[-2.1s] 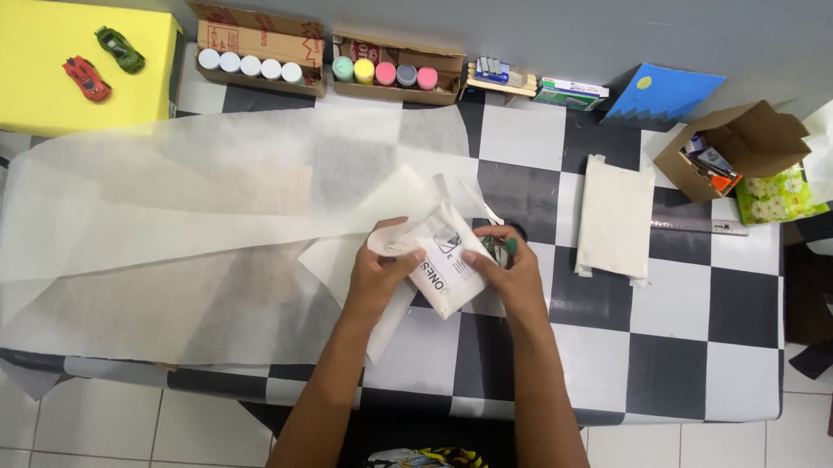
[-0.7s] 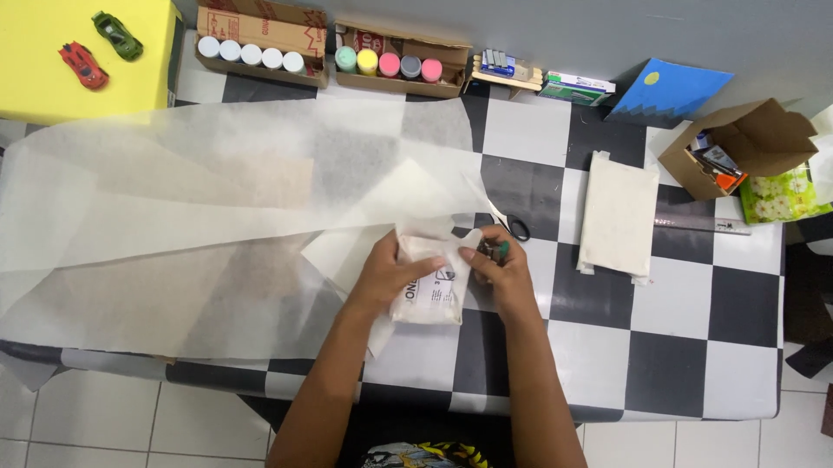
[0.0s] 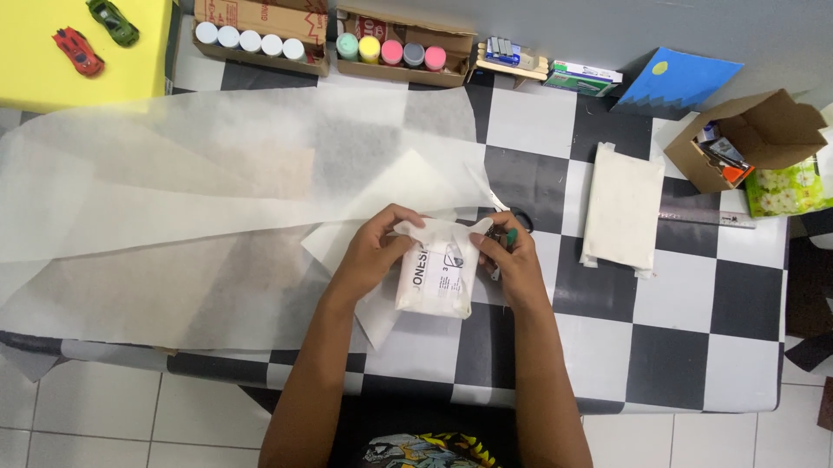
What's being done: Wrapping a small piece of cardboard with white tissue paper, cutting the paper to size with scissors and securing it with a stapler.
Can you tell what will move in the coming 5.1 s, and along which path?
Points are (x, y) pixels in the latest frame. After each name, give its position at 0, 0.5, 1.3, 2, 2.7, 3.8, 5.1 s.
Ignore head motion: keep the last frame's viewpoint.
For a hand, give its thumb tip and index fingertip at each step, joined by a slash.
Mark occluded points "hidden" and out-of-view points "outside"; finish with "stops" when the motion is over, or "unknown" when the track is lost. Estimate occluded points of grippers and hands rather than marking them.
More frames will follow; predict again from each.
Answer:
small tissue-wrapped cardboard: (437, 270) (437, 275) (437, 276) (436, 267) (432, 274) (437, 271) (463, 258)
small green stapler: (504, 242) (508, 246) (504, 248) (501, 246) (497, 248) (503, 244) (529, 276)
left hand: (413, 240)/(421, 224) (410, 243)/(417, 232) (408, 243)/(420, 231) (452, 265)/(425, 221) (456, 256)/(436, 230) (450, 250)/(436, 219) (477, 258)/(485, 250)
right hand: (473, 240)/(477, 229) (481, 241)/(481, 233) (478, 242)/(478, 241) (469, 241)/(472, 233) (469, 239)/(471, 232) (469, 244)/(473, 230) (488, 248)/(486, 247)

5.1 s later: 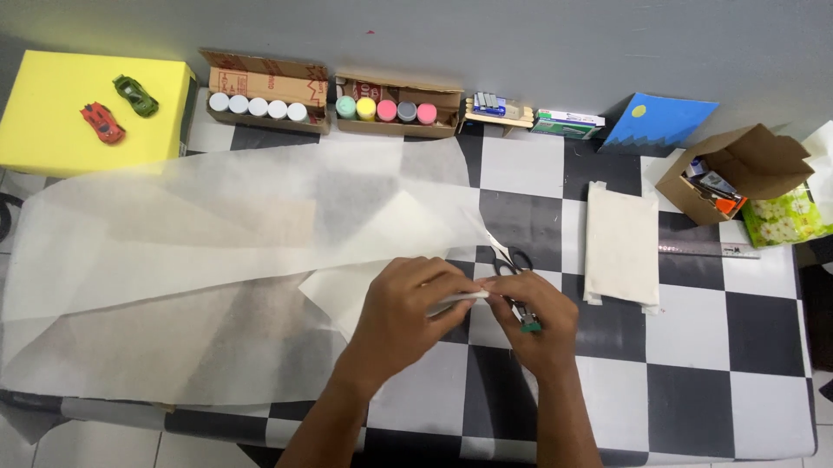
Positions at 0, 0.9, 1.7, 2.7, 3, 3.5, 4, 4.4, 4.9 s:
small tissue-wrapped cardboard: (458, 300) (463, 226) (436, 233) (445, 240) (447, 244) (445, 240) (450, 238) (442, 241) (457, 238)
small green stapler: (525, 316) (519, 298) (479, 285) (478, 282) (480, 280) (481, 274) stops
left hand: (472, 300)/(479, 291) (430, 279)/(429, 306) (462, 273)/(445, 259) (464, 278)/(450, 264) (475, 275)/(457, 260) (472, 273)/(453, 250) (503, 279)/(466, 244) (491, 278)/(462, 253) (456, 269)/(441, 246)
right hand: (482, 289)/(480, 289) (491, 272)/(484, 281) (474, 295)/(470, 265) (474, 290)/(485, 255) (474, 287)/(483, 256) (479, 280)/(485, 257) (481, 278)/(491, 258) stops

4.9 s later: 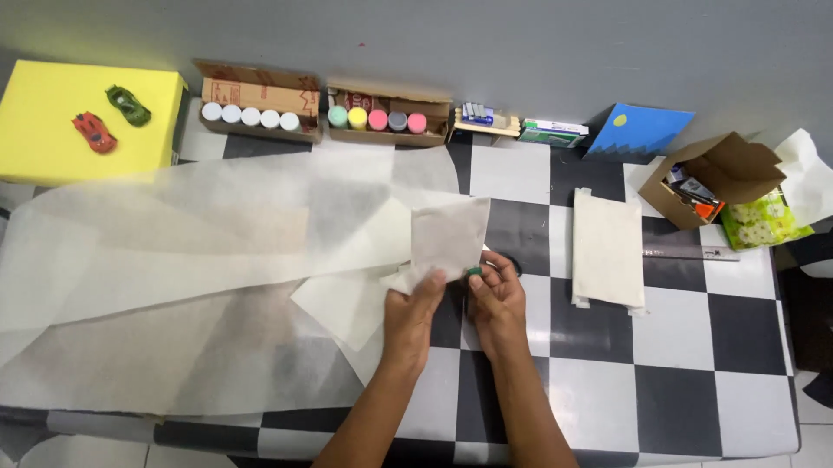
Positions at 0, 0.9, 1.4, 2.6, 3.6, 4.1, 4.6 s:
small tissue-wrapped cardboard: (448, 241) (461, 239) (484, 230) (465, 233) (426, 258) (463, 272) (457, 319)
small green stapler: (474, 273) (497, 292) (509, 294) (506, 294) (499, 299) (508, 320) (549, 308)
left hand: (447, 270)/(432, 249) (422, 260)/(403, 247) (440, 280)/(428, 264) (433, 275)/(425, 268) (423, 280)/(420, 263) (458, 292)/(461, 274) (433, 289)/(428, 257)
right hand: (471, 279)/(483, 257) (475, 270)/(478, 271) (488, 265)/(491, 269) (482, 269)/(486, 268) (475, 282)/(473, 275) (471, 291)/(469, 285) (533, 270)/(521, 260)

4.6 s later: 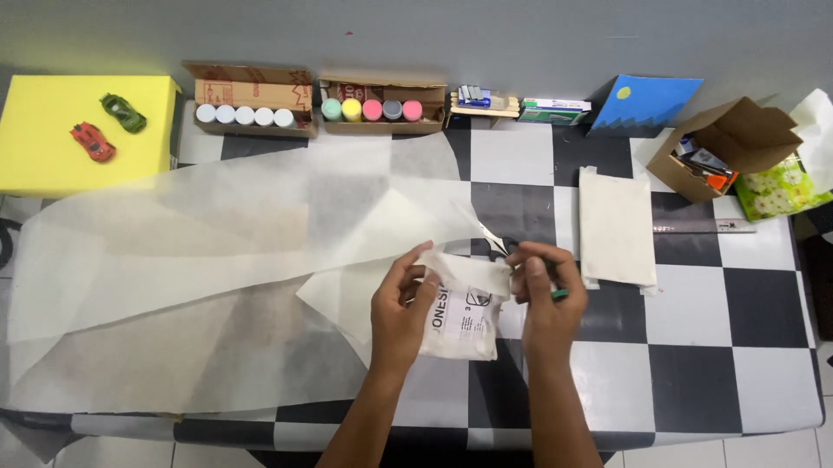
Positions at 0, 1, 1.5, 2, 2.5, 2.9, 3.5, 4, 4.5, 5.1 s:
small tissue-wrapped cardboard: (461, 309) (448, 330) (442, 331) (440, 333) (443, 329) (440, 313) (447, 276) (454, 269) (451, 266) (448, 320)
small green stapler: (553, 294) (503, 286) (467, 301) (460, 304) (457, 297) (466, 309) (461, 321) (454, 329) (482, 314) (513, 296)
left hand: (435, 281)/(428, 248) (419, 288)/(424, 275) (427, 296)/(431, 276) (422, 293)/(427, 276) (425, 288)/(426, 275) (417, 283)/(415, 269) (421, 285)/(415, 272) (424, 286)/(417, 281) (427, 292)/(416, 293) (441, 310)/(442, 275)
right hand: (535, 256)/(523, 246) (464, 285)/(463, 278) (430, 294)/(429, 282) (435, 293)/(426, 286) (437, 294)/(430, 296) (445, 294)/(434, 291) (425, 306)/(423, 292) (423, 302)/(428, 295) (432, 297)/(431, 301) (481, 294)/(486, 287)

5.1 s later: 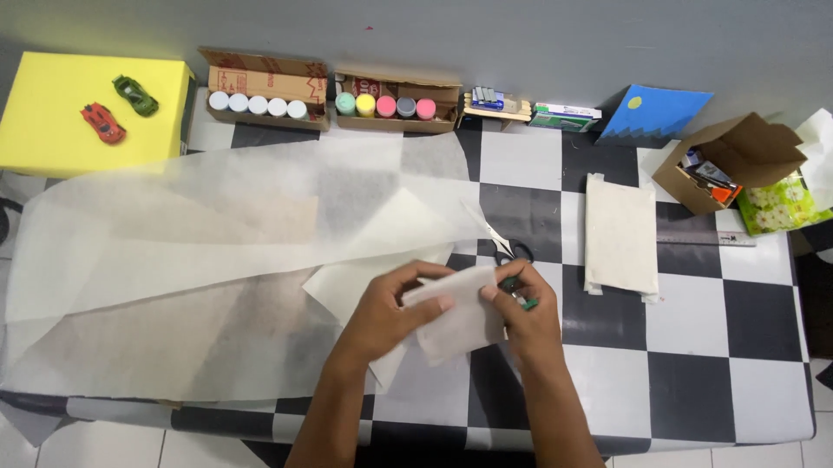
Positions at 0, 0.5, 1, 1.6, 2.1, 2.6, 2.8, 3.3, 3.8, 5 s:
small tissue-wrapped cardboard: (456, 315) (435, 306) (437, 300) (461, 234) (450, 228) (437, 213) (436, 216) (443, 230) (446, 235) (455, 239)
small green stapler: (521, 295) (494, 291) (498, 293) (513, 291) (493, 293) (478, 281) (473, 283) (459, 280) (455, 285) (450, 284)
left hand: (452, 303)/(453, 269) (447, 283)/(446, 267) (454, 286)/(454, 266) (423, 278)/(417, 286) (473, 270)/(467, 269) (441, 262)/(437, 259) (441, 264)/(437, 262) (445, 272)/(440, 270) stops
right hand: (489, 291)/(494, 285) (466, 288)/(476, 266) (463, 285)/(462, 281) (493, 262)/(489, 263) (473, 265)/(469, 264) (463, 285)/(480, 252) (458, 286)/(472, 255) (449, 292)/(461, 267) (446, 294)/(456, 278) (440, 288)/(458, 282)

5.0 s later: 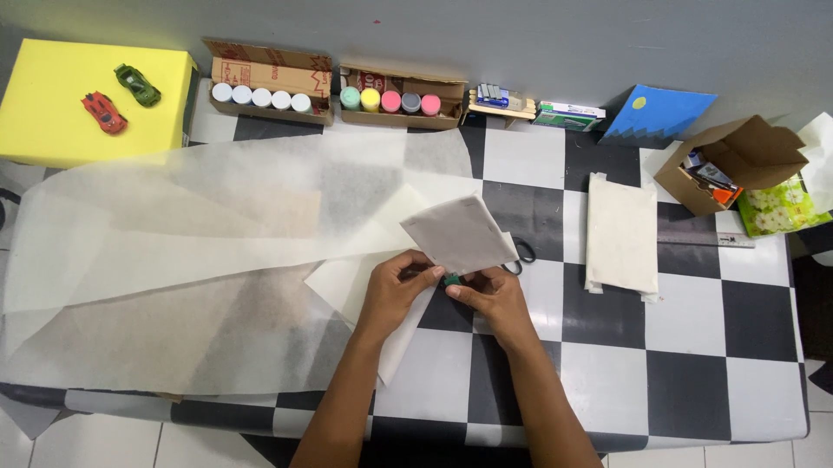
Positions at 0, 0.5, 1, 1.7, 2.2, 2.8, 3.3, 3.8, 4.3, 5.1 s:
small tissue-wrapped cardboard: (458, 235) (457, 234) (454, 232) (449, 246) (427, 223) (463, 257) (452, 257) (453, 253) (453, 266) (434, 221)
small green stapler: (453, 279) (453, 278) (452, 277) (458, 281) (474, 269) (512, 277) (510, 278) (509, 281) (509, 277) (457, 280)
left hand: (446, 267)/(441, 269) (445, 266)/(441, 267) (465, 289)/(452, 268) (461, 279)/(452, 267) (420, 244)/(417, 236) (454, 288)/(442, 267) (433, 259)/(434, 259) (434, 260)/(434, 257) (418, 284)/(412, 266) (431, 264)/(419, 254)
right hand: (443, 284)/(460, 278) (446, 286)/(457, 279) (448, 284)/(458, 282) (435, 282)/(448, 280) (470, 276)/(470, 261) (482, 270)/(497, 258) (486, 270)/(497, 253) (484, 269)/(492, 257) (497, 271)/(501, 251) (452, 291)/(454, 263)

